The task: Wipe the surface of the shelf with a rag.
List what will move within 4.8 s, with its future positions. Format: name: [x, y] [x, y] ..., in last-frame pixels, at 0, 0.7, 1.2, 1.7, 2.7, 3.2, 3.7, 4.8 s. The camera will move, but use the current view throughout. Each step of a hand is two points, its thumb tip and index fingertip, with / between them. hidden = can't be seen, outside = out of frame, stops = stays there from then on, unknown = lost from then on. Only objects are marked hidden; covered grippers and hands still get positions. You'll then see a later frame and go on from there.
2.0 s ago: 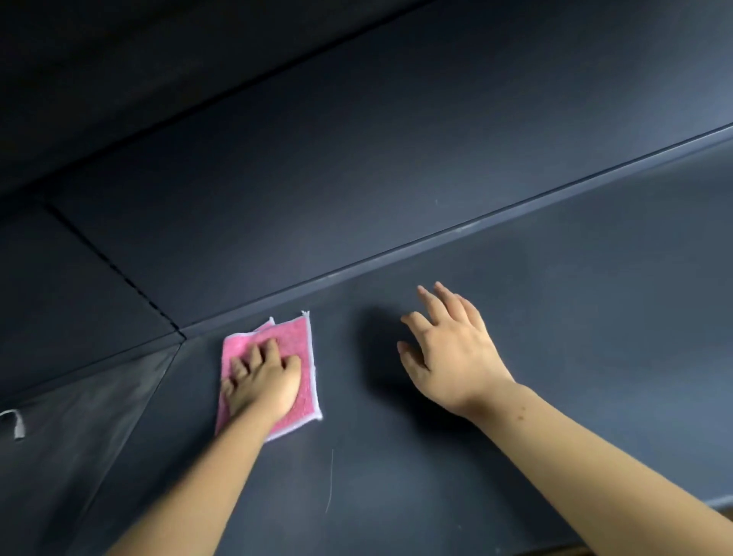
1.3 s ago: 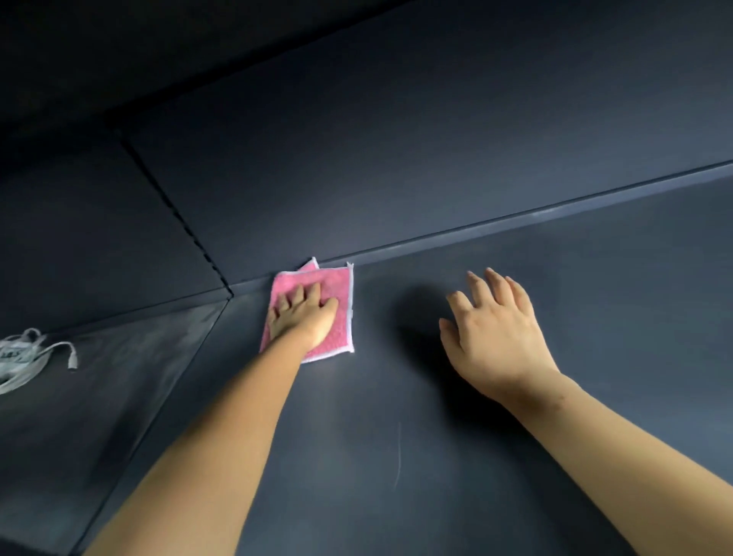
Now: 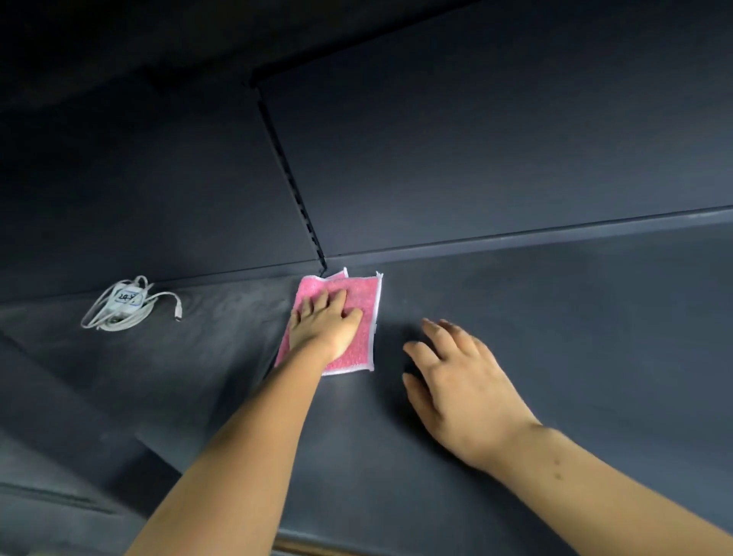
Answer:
pink rag with white trim: [331, 323] [291, 452] [437, 476] outside [329, 529] [284, 517] [498, 547] outside
left hand: [352, 306]/[341, 283] [314, 418]/[304, 366] [466, 432]/[416, 363] outside outside/[317, 501] outside/[263, 493] outside/[470, 508] outside
right hand: [403, 361]/[400, 325] [404, 381]/[399, 355] [431, 432]/[407, 385] outside outside/[313, 447] [296, 533]/[276, 445] outside/[509, 532] outside

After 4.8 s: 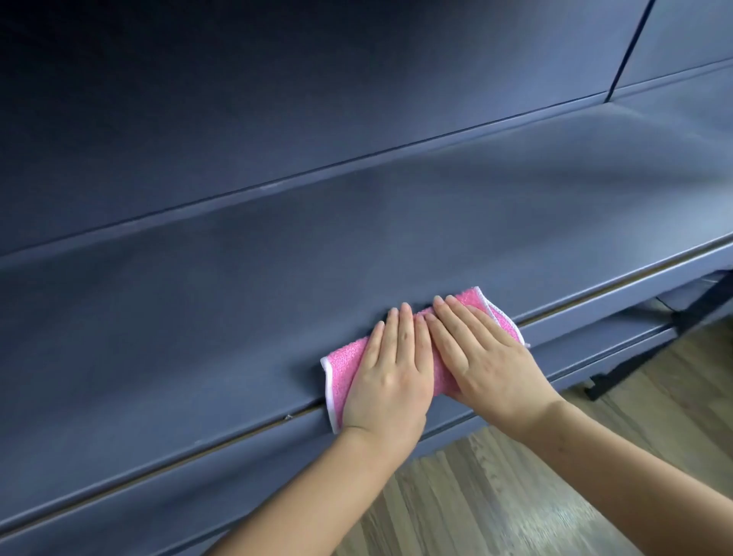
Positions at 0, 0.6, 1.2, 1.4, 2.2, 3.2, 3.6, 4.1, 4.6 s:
pink rag with white trim: [421, 360] [525, 319] [560, 305] [570, 300] [578, 293] [623, 277] [681, 256] [730, 227] outside
left hand: [413, 385]/[414, 345] [524, 293]/[510, 305] [574, 275]/[547, 288] [590, 270]/[556, 284] [589, 275]/[551, 283] [628, 282]/[590, 268] [689, 264]/[648, 251] [726, 248]/[717, 203] outside/[716, 220]
right hand: [439, 370]/[434, 318] [524, 333]/[534, 280] [556, 316]/[570, 266] [564, 315]/[577, 264] [604, 285]/[571, 268] [664, 275]/[625, 259] [732, 247]/[682, 231] outside outside

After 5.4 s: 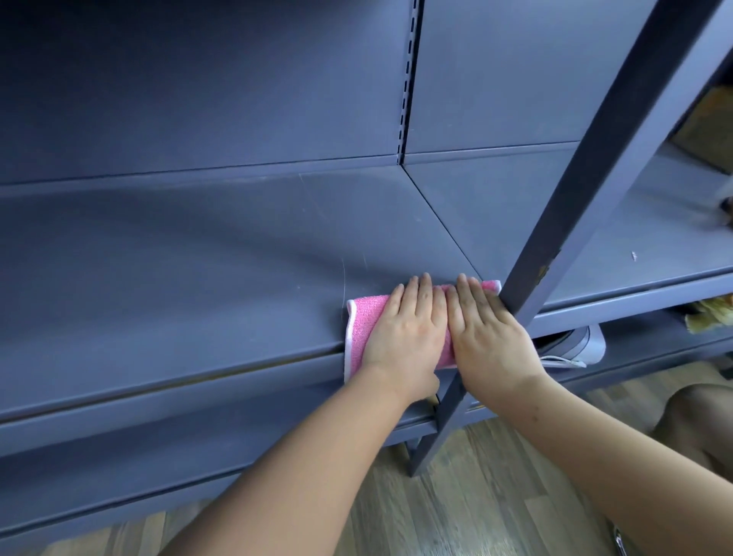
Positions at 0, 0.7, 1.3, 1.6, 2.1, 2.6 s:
pink rag with white trim: [426, 330] [414, 271] hidden outside outside outside
left hand: [425, 350]/[438, 274] [395, 247]/[442, 222] unknown
right hand: [462, 331]/[467, 287] [515, 300]/[439, 237] unknown

